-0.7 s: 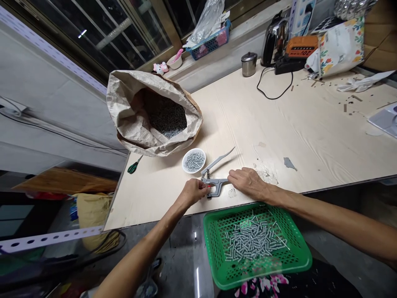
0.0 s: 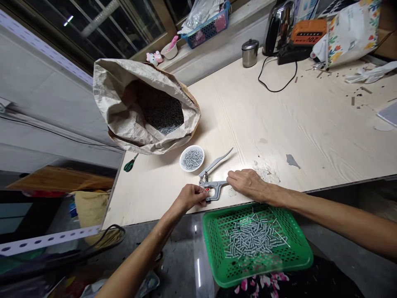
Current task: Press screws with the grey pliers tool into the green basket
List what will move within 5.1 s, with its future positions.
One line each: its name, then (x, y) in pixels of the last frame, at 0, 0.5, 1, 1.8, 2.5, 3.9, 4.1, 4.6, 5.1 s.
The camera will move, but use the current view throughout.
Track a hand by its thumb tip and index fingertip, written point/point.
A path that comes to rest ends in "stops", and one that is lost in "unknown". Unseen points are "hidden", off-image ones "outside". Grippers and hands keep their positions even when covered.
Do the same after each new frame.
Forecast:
grey metal pliers tool: (217, 184) (218, 186) (218, 186) (230, 177) (217, 187) (213, 183) stops
left hand: (212, 193)/(206, 199) (215, 198)/(207, 203) (216, 199)/(205, 205) (231, 180)/(231, 176) (206, 191)/(202, 200) (193, 179)/(195, 178) (190, 164)/(194, 162) (189, 164)/(193, 162) (193, 200)/(198, 199)
right hand: (233, 179)/(233, 185) (231, 190)/(224, 171) (235, 186)/(225, 167) (235, 178)/(236, 174) (230, 186)/(229, 182) (226, 180)/(228, 182) stops

